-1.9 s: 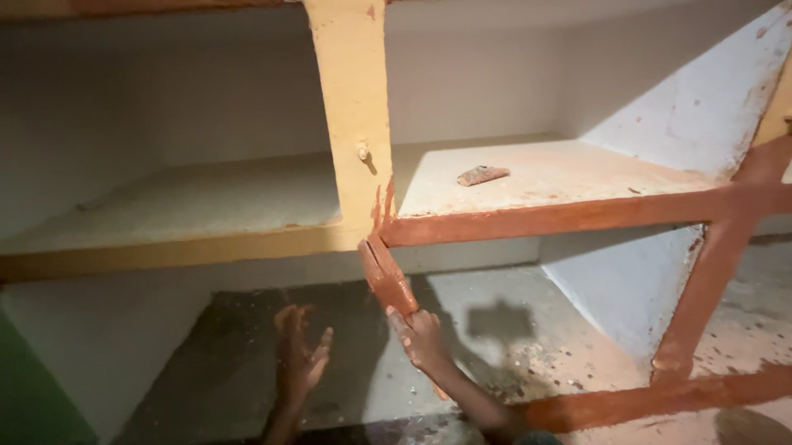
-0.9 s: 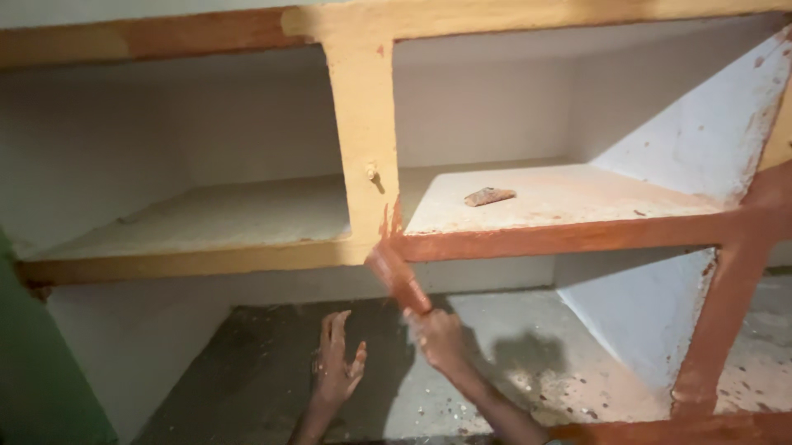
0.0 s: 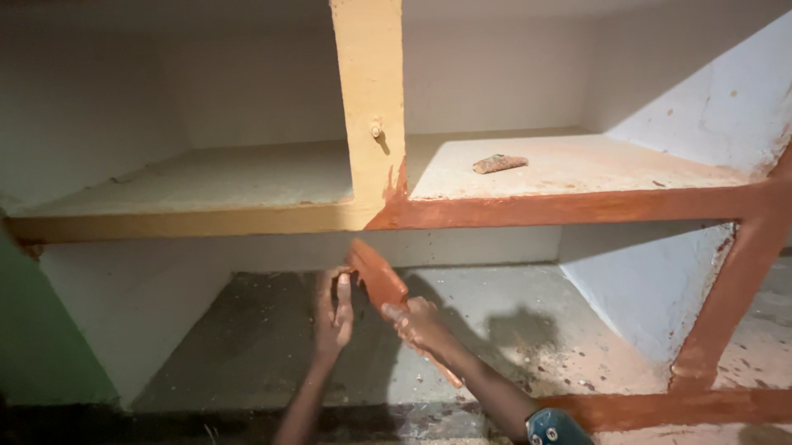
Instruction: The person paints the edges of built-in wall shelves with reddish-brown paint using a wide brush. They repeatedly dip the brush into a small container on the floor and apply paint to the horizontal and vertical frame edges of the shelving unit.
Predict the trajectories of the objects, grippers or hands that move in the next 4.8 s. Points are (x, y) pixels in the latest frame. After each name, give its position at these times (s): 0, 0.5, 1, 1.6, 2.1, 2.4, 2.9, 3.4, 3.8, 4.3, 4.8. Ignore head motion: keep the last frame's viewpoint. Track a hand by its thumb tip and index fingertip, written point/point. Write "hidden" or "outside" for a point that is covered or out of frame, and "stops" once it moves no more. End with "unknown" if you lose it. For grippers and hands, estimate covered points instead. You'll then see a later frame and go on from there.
wide paint brush coated in reddish-brown paint: (391, 297) (434, 245) (372, 252) (373, 264) (381, 288) (377, 317) (393, 258) (394, 302) (410, 240) (376, 275) (422, 222)
left hand: (348, 278)/(348, 268) (374, 285)/(346, 253) (308, 263)/(302, 249) (303, 265)/(287, 253) (328, 275)/(314, 260) (322, 273)/(303, 259) (339, 289)/(315, 272) (328, 303)/(309, 285) (349, 289)/(307, 277) (339, 277)/(305, 262) (347, 266)/(331, 252)
right hand: (385, 306)/(398, 325) (424, 247)/(417, 270) (366, 250)/(356, 279) (369, 264)/(369, 294) (378, 283)/(377, 315) (372, 311)/(386, 339) (395, 255)/(389, 286) (392, 302)/(401, 328) (408, 239)/(403, 275) (374, 283)/(384, 300) (419, 219)/(423, 257)

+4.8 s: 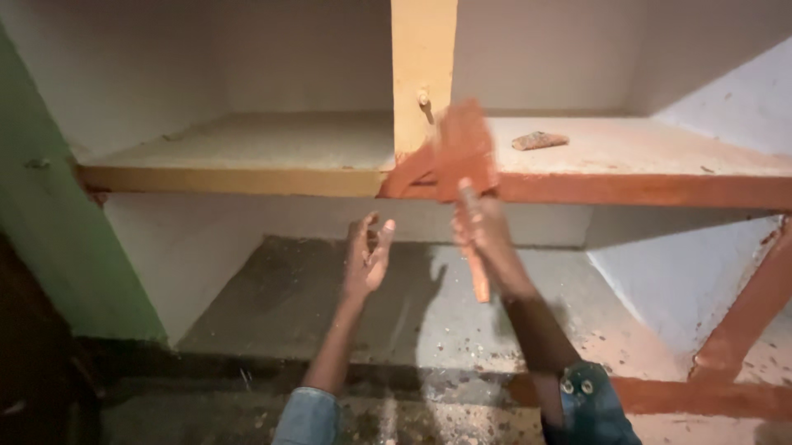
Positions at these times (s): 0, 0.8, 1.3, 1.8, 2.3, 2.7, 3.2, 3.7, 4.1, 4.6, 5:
wide paint brush coated in reddish-brown paint: (469, 185) (474, 185) (462, 183) (440, 198) (484, 169) (442, 180) (392, 180) (448, 154) (485, 147) (414, 180) (453, 161)
left hand: (391, 226)/(375, 214) (390, 174)/(378, 174) (406, 206)/(377, 175) (409, 215)/(382, 173) (399, 221)/(378, 174) (387, 217)/(359, 178) (358, 203)/(343, 179) (361, 203)/(361, 188) (368, 206)/(358, 189) (380, 206)/(371, 189) (368, 209)/(357, 191)
right hand: (467, 182)/(467, 220) (467, 202)/(469, 205) (458, 201)/(461, 178) (436, 204)/(436, 210) (471, 173)/(489, 161) (428, 193)/(441, 194) (380, 190)/(398, 176) (439, 160)/(443, 161) (471, 148)/(475, 149) (416, 183)/(412, 184) (451, 160)/(449, 158)

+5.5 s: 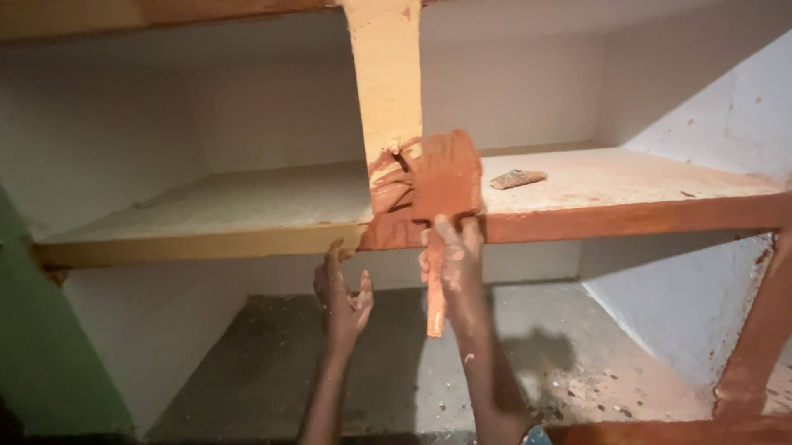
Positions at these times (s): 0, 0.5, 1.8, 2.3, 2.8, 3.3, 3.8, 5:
wide paint brush coated in reddish-brown paint: (444, 215) (437, 225) (359, 306) (422, 292) (546, 278) (534, 274) (358, 289) (381, 271)
left hand: (356, 276)/(336, 244) (351, 270)/(320, 244) (310, 256)/(271, 237) (371, 245)/(350, 221) (435, 254)/(419, 231) (372, 254)/(355, 242) (265, 263)/(268, 244) (284, 267)/(278, 264)
right hand: (439, 214)/(440, 212) (429, 225)/(428, 234) (348, 312)/(358, 325) (415, 292)/(410, 307) (543, 273)/(528, 277) (526, 267)/(511, 268) (349, 286)/(345, 293) (372, 278)/(379, 300)

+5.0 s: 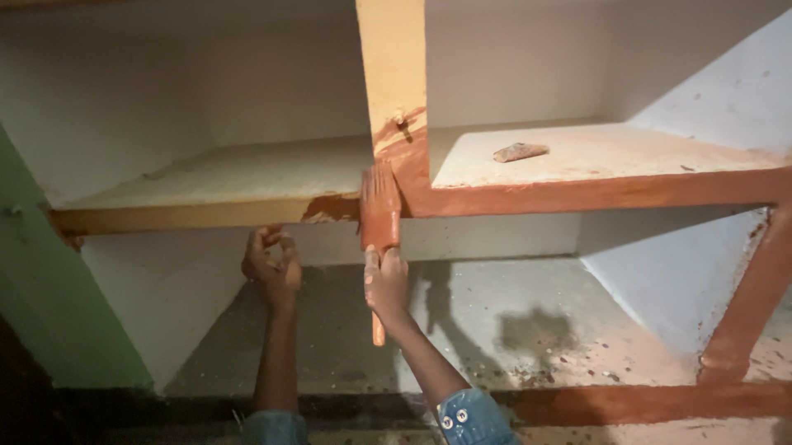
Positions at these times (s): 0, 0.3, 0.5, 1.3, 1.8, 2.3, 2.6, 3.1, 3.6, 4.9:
wide paint brush coated in reddish-brown paint: (380, 240) (354, 268) (341, 272) (416, 220) (440, 189) (404, 227) (440, 197) (441, 201) (407, 232) (406, 200)
left hand: (286, 235)/(281, 232) (300, 236)/(297, 236) (295, 234)/(292, 231) (307, 240)/(304, 241) (326, 237)/(314, 226) (340, 216)/(324, 200) (361, 225)/(345, 202) (378, 232)/(360, 210) (376, 234)/(365, 216) (331, 239)/(340, 235)
right hand: (371, 247)/(377, 268) (344, 274)/(357, 282) (340, 287)/(355, 290) (410, 221)/(417, 231) (430, 189)/(439, 210) (398, 226)/(406, 239) (434, 194)/(435, 211) (430, 203)/(438, 220) (412, 260)/(414, 258) (393, 212)/(418, 197)

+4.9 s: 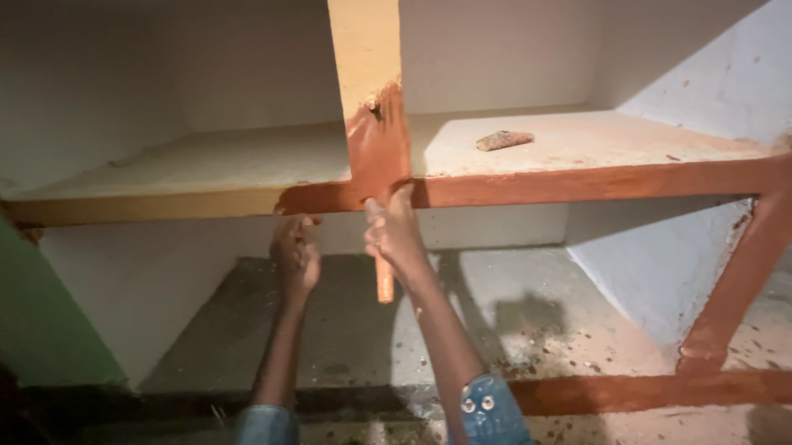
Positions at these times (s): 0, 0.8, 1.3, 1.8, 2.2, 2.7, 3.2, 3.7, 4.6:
wide paint brush coated in reddish-brown paint: (385, 188) (396, 191) (415, 195) (398, 237) (423, 169) (352, 246) (313, 245) (319, 234) (313, 215)
left hand: (306, 228)/(317, 224) (297, 217)/(299, 221) (340, 226)/(336, 222) (333, 224)/(326, 225) (347, 230)/(334, 234) (282, 223)/(262, 225) (207, 238)/(194, 242) (196, 243)/(184, 247) (204, 240)/(217, 250)
right hand: (371, 200)/(398, 186) (387, 199)/(392, 201) (402, 213)/(412, 199) (397, 253)/(404, 245) (418, 200)/(437, 176) (353, 282)/(354, 275) (306, 271)/(310, 266) (312, 254)/(325, 257) (302, 232)/(314, 237)

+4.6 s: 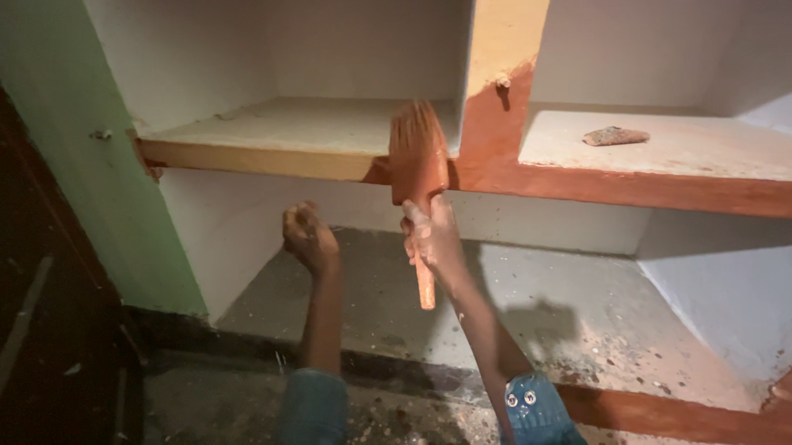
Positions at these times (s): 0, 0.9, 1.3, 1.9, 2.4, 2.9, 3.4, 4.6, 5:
wide paint brush coated in reddish-brown paint: (420, 192) (395, 212) (381, 225) (397, 210) (374, 243) (390, 218) (368, 241) (353, 257) (400, 196)
left hand: (303, 203)/(311, 214) (284, 203)/(311, 208) (300, 198)/(315, 206) (305, 198)/(320, 209) (325, 200)/(330, 210) (321, 204)/(327, 212) (317, 209)/(323, 213) (311, 214)/(312, 211) (318, 215)/(315, 214)
right hand: (407, 207)/(416, 213) (386, 213)/(391, 225) (372, 238)/(373, 232) (387, 216)/(387, 223) (368, 252)/(379, 263) (384, 221)/(387, 229) (363, 246)/(367, 255) (350, 266)/(352, 264) (387, 203)/(386, 207)

